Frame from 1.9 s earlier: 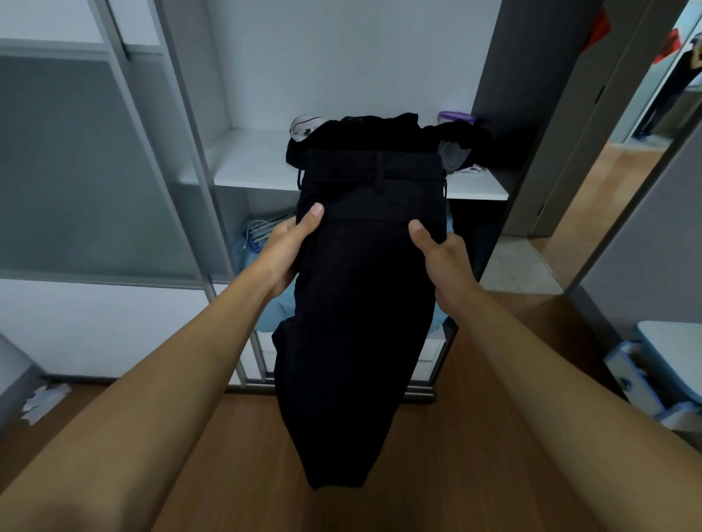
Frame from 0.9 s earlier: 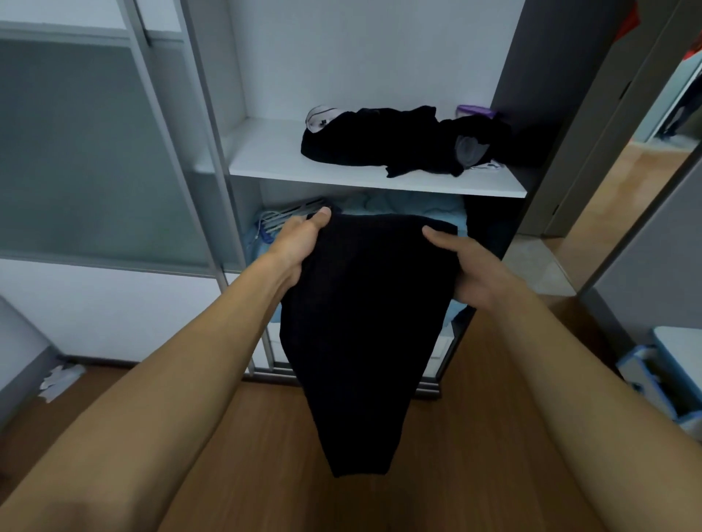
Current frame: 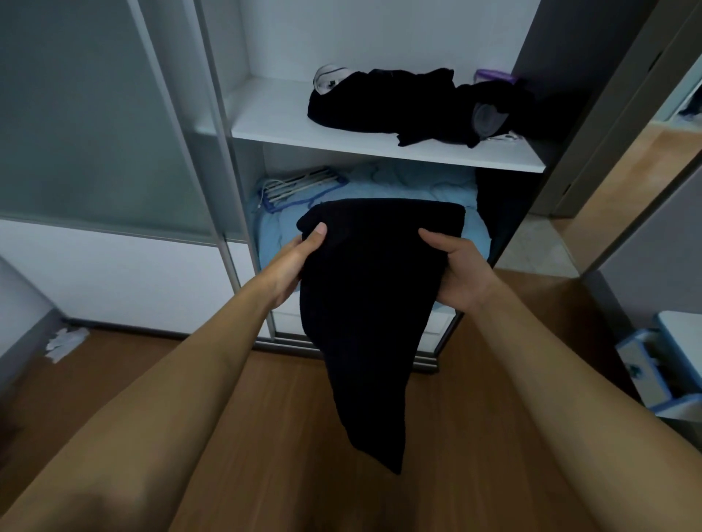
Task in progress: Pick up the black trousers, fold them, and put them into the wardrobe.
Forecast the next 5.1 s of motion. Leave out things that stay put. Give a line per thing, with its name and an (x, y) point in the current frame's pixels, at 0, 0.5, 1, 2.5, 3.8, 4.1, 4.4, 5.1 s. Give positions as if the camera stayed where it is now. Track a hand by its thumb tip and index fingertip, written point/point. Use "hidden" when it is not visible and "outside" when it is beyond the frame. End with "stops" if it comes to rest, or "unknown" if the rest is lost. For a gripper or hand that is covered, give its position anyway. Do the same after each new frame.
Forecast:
black trousers: (371, 302) (366, 303) (353, 322) (395, 322) (379, 324) (386, 327) (383, 331) (370, 351)
left hand: (328, 225)/(333, 238) (358, 223)/(360, 233) (330, 256)/(339, 263) (372, 255)/(376, 253) (345, 248)/(346, 250) (349, 255)/(333, 234) (359, 260)/(359, 237) (364, 314)/(356, 279)
right hand: (414, 232)/(394, 234) (426, 228)/(406, 230) (403, 250)/(394, 255) (445, 261)/(432, 257) (417, 278)/(414, 249) (425, 272)/(423, 246) (434, 288)/(427, 258) (408, 327)/(407, 297)

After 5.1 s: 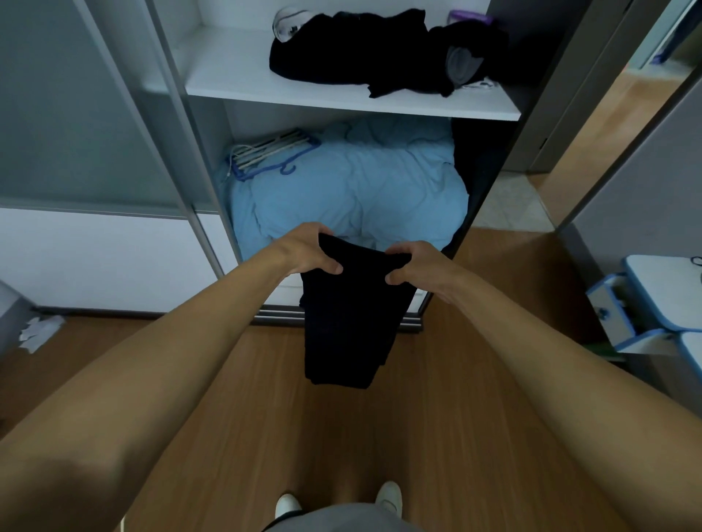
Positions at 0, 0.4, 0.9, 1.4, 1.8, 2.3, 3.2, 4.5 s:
black trousers: (350, 309) (350, 318) (345, 319) (349, 314) (351, 324) (356, 305) (360, 277) (344, 301)
left hand: (341, 273)/(332, 239) (333, 267)/(320, 244) (338, 276)/(331, 247) (328, 279)/(319, 262) (326, 279)/(315, 266) (325, 257)/(319, 239) (320, 207)/(309, 199) (341, 221)/(348, 237)
right hand: (386, 282)/(384, 253) (382, 272)/(380, 256) (380, 289)/(382, 264) (390, 287)/(392, 280) (399, 287)/(398, 279) (394, 255)/(391, 250) (398, 226)/(380, 230) (392, 254)/(388, 250)

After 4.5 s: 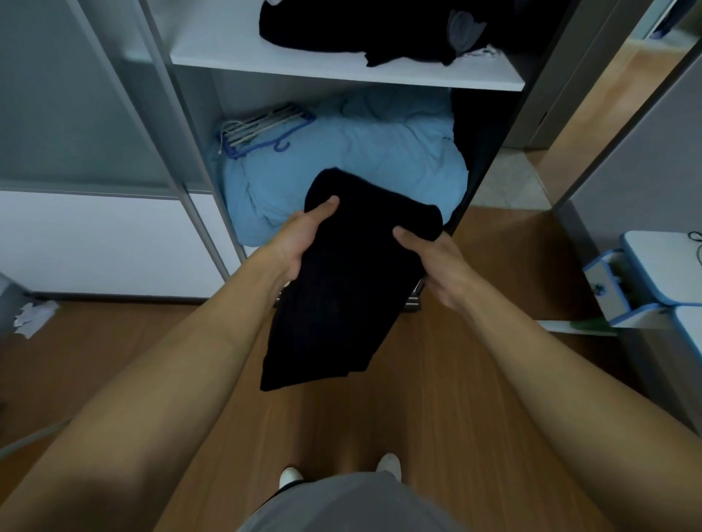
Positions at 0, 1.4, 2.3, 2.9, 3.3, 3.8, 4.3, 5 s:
black trousers: (346, 280) (305, 300) (267, 236) (271, 34) outside (238, 34) (233, 29) (209, 21)
left hand: (341, 196)/(348, 214) (290, 216)/(284, 224) (241, 216)/(225, 220) (228, 65)/(238, 49) (220, 9)/outside (196, 20)/(183, 30) outside (187, 14)/(184, 10)
right hand: (395, 230)/(390, 226) (330, 287)/(343, 269) (306, 217)/(335, 238) (314, 29)/(305, 27) outside outside/(272, 12) (251, 10)/(258, 20) (232, 15)/(241, 26)

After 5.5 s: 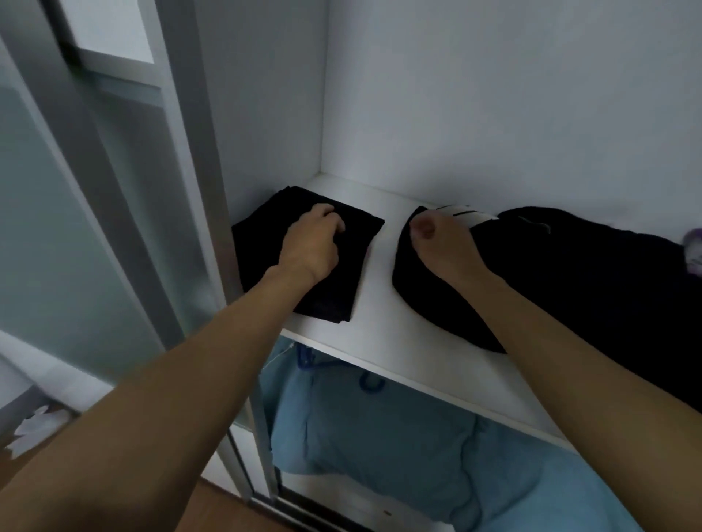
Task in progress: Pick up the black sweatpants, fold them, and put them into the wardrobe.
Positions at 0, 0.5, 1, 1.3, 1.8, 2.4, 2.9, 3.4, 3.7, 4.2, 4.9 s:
black sweatpants with white waistband lining: (494, 280) (482, 279) (509, 299) (505, 360) outside outside outside outside outside outside outside
left hand: (326, 243)/(338, 226) (434, 233)/(414, 235) (519, 332)/(520, 319) (554, 453)/(531, 394) outside outside outside outside outside outside unknown
right hand: (415, 232)/(411, 226) (522, 253)/(528, 252) (541, 406)/(517, 363) (689, 488)/(681, 450) outside outside outside unknown

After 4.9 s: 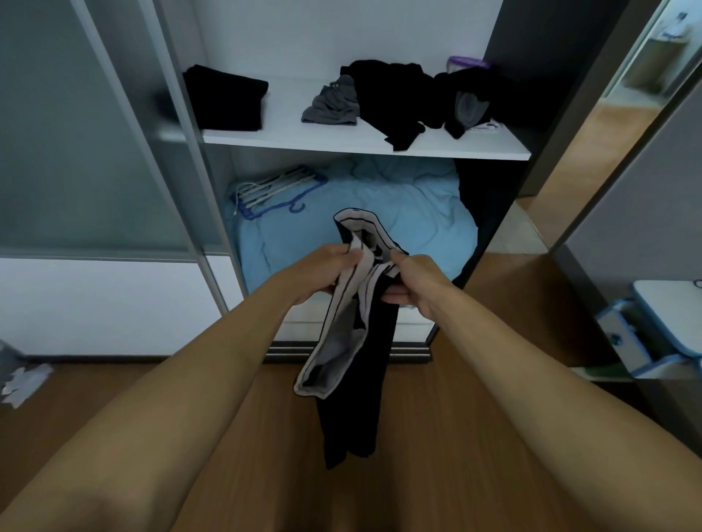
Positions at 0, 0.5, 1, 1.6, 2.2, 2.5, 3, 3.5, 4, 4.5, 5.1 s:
black sweatpants with white waistband lining: (356, 346) (344, 325) (343, 358) (331, 340) (354, 308) (337, 303) (310, 310) (338, 317) (338, 330) (333, 307) (368, 291)
left hand: (359, 250)/(363, 267) (344, 273)/(364, 268) (348, 284)/(349, 291) (340, 273)/(329, 274) (288, 246)/(298, 256) (306, 231)/(325, 222) (307, 225)/(323, 223) (304, 255)/(308, 252) (314, 240)/(295, 250) (299, 193)/(303, 208) (356, 205)/(355, 189)
right hand: (389, 252)/(383, 265) (369, 247)/(369, 278) (356, 280)/(358, 270) (357, 282)/(382, 276) (366, 233)/(382, 240) (372, 246)/(379, 243) (323, 262)/(360, 272) (352, 249)/(358, 254) (373, 268)/(384, 264) (384, 231)/(381, 234) (410, 223)/(409, 216)

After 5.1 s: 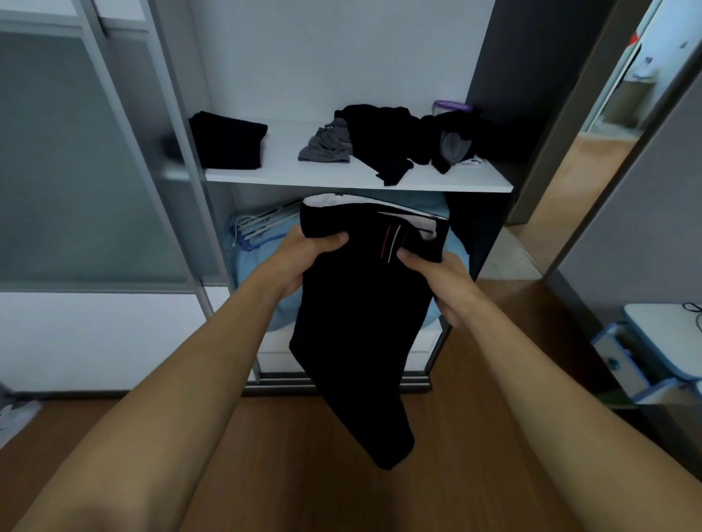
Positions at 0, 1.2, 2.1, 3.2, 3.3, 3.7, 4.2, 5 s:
black sweatpants with white waistband lining: (360, 318) (350, 353) (371, 370) (383, 362) (380, 367) (366, 381) (365, 384) (362, 372)
left hand: (347, 237)/(346, 223) (329, 301)/(330, 300) (310, 306)/(307, 311) (360, 311)/(367, 315) (358, 304)/(364, 309) (337, 327)/(343, 334) (355, 343)/(350, 342) (337, 309)/(317, 304)
right hand: (398, 254)/(397, 247) (399, 267)/(378, 284) (407, 305)/(386, 305) (440, 284)/(415, 286) (431, 290)/(408, 297) (402, 317)/(391, 319) (401, 330)/(392, 328) (402, 319)/(398, 313)

